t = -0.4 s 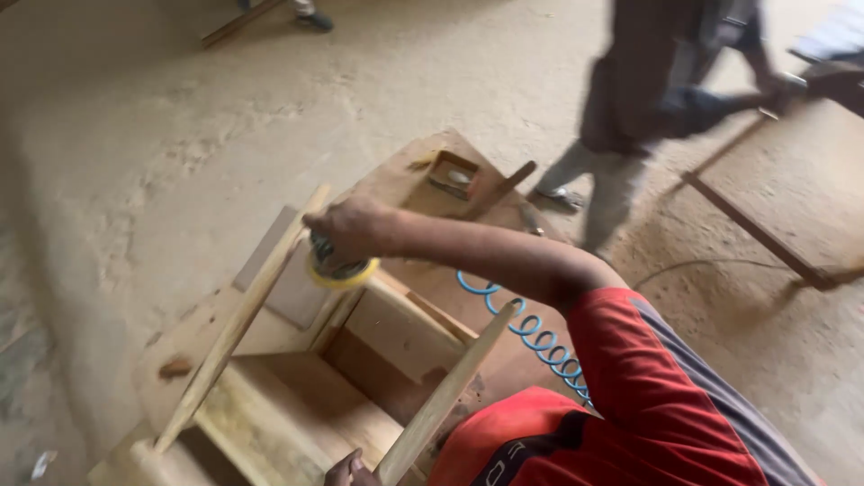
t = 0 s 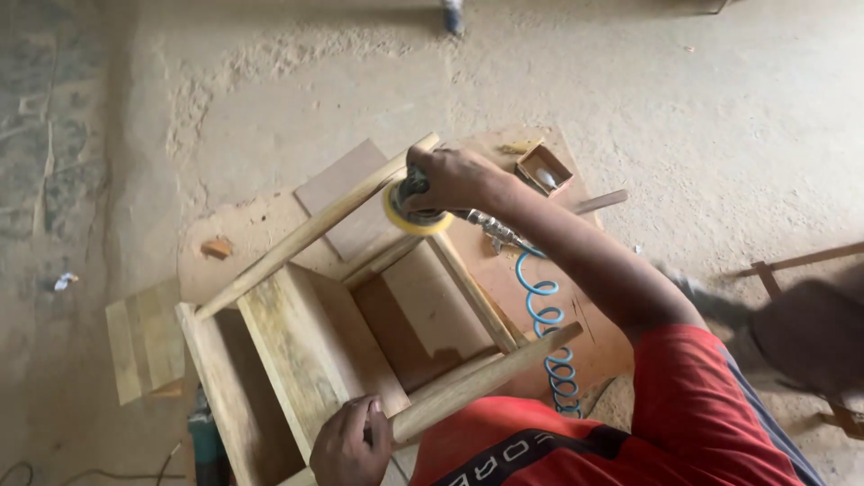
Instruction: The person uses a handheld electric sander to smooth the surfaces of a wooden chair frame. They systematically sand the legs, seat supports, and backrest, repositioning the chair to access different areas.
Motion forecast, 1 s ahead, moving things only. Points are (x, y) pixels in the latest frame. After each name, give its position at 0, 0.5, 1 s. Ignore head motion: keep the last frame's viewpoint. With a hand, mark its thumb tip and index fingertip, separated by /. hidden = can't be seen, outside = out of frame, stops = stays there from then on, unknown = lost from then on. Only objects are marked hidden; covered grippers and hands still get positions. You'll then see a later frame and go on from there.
handheld sander with yellow pad: (417, 201) (453, 234) (454, 218)
right hand: (410, 206)/(417, 169) (448, 242)/(454, 203) (453, 220)/(458, 188)

